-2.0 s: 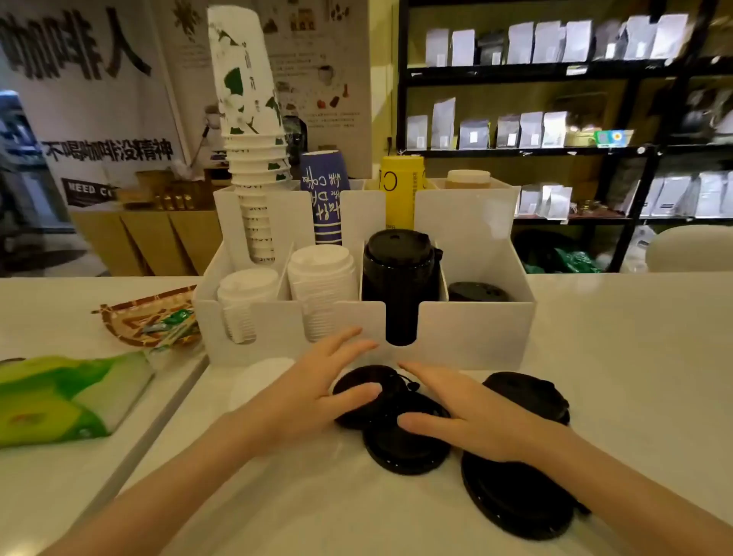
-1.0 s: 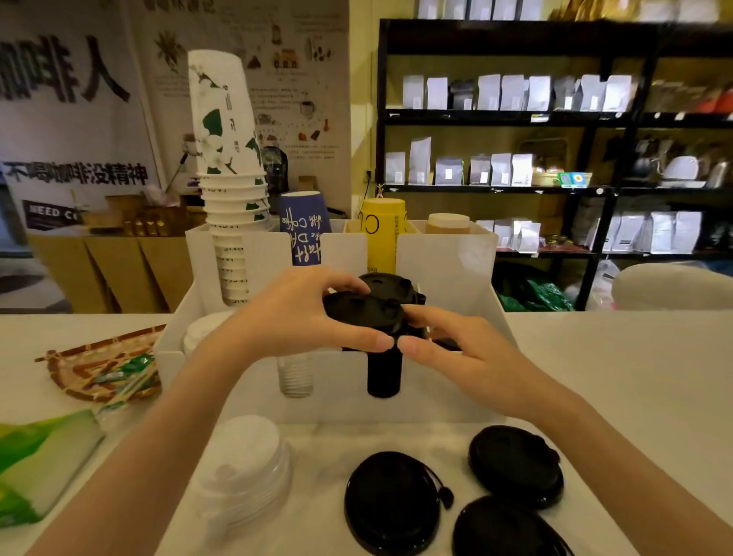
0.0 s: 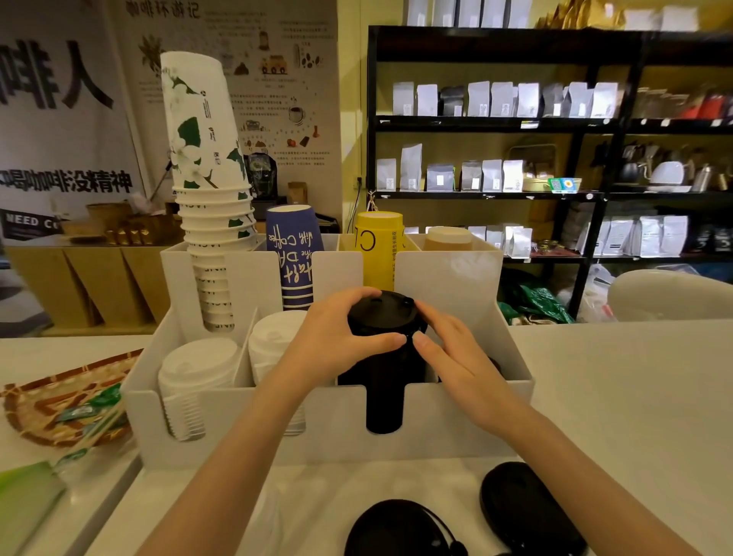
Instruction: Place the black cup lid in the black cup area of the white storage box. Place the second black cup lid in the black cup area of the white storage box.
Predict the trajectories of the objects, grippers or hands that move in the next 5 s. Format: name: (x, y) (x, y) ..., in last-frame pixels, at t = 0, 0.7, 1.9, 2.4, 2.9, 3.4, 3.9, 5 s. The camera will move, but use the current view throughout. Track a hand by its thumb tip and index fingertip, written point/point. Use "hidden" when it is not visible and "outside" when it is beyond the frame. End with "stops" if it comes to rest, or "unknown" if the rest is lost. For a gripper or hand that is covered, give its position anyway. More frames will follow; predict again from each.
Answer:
black cup lid: (396, 535) (396, 535) (393, 525) (405, 375) (385, 284) (379, 306) (379, 311) (384, 314)
left hand: (405, 335)/(385, 285) (401, 336)/(381, 291) outside/(418, 493) (415, 445)/(419, 336) (397, 325)/(383, 259) (395, 331)/(380, 283) (391, 339)/(380, 289) (563, 479)/(562, 430)
right hand: (413, 330)/(408, 291) (422, 379)/(433, 307) outside/(401, 516) (446, 432)/(421, 354) (417, 301)/(420, 264) (411, 319)/(409, 287) (407, 325)/(409, 292) (553, 533)/(536, 454)

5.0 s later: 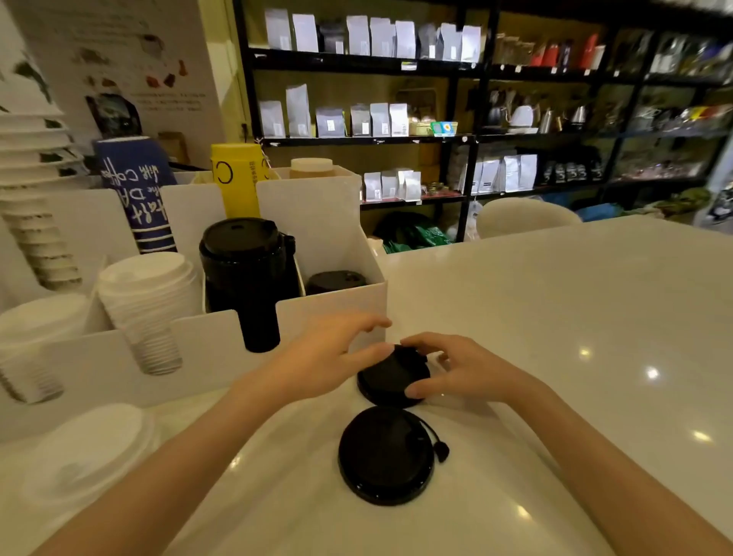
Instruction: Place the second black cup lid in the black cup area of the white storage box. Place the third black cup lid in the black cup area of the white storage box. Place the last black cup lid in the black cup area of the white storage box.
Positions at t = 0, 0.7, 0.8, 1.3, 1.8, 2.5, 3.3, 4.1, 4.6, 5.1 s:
black cup lid: (393, 375) (389, 356) (381, 341) (301, 212) (232, 206) (234, 223) (236, 231) stops
black cup lid: (386, 454) (386, 454) (386, 454) (386, 454) (386, 454) (386, 454) (386, 454) (386, 454) (383, 438) (374, 401)
left hand: (396, 342)/(401, 311) (396, 377)/(389, 327) (389, 358)/(385, 312) (300, 234)/(292, 183) (235, 223)/(220, 182) (234, 243)/(224, 205) (244, 254)/(235, 211) (262, 280)/(229, 225) (390, 484)/(371, 378) (383, 456)/(382, 371)
right hand: (401, 389)/(394, 340) (395, 373)/(398, 319) (387, 357)/(391, 309) (318, 227)/(326, 176) (274, 207)/(256, 189) (267, 227)/(247, 207) (265, 248)/(267, 218) (381, 454)/(368, 355) (399, 507)/(386, 414) (392, 456)/(380, 379)

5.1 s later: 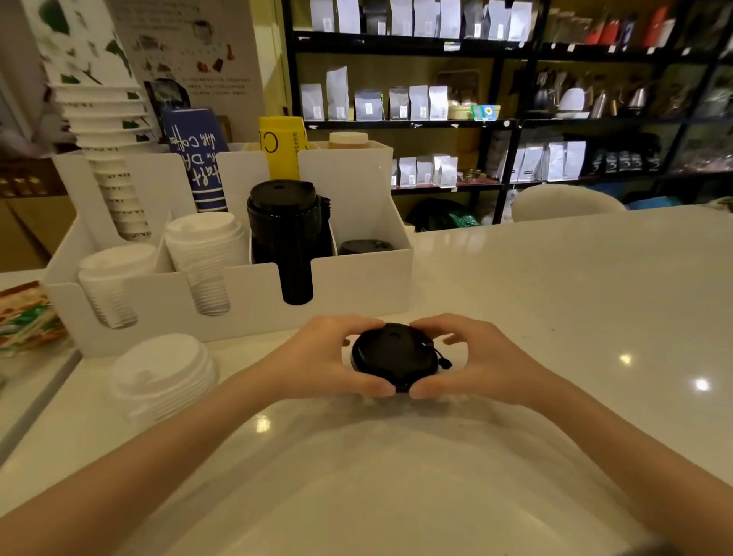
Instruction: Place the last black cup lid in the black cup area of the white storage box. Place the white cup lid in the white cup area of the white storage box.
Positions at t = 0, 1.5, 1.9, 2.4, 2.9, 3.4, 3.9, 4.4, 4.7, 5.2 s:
black cup lid: (394, 355) (291, 194) (287, 196) (291, 196) (275, 192) (283, 190) stops
stack of white cup lids: (164, 377) (164, 377) (164, 377) (164, 377) (164, 377) (151, 368) (160, 373) (126, 339) (74, 241) (103, 222)
left hand: (398, 388)/(402, 321) (298, 201)/(276, 163) (288, 209)/(278, 174) (294, 212)/(278, 174) (254, 215)/(255, 168) (119, 309)/(135, 287) (188, 414)/(141, 333) (147, 376)/(115, 306) (97, 275)/(57, 210) (119, 247)/(86, 203)
right hand: (406, 389)/(400, 327) (303, 198)/(305, 166) (291, 197)/(305, 169) (294, 203)/(307, 177) (240, 207)/(259, 150) (165, 374)/(155, 312) (172, 413)/(163, 335) (148, 376)/(139, 298) (119, 264)/(103, 208) (146, 221)/(122, 203)

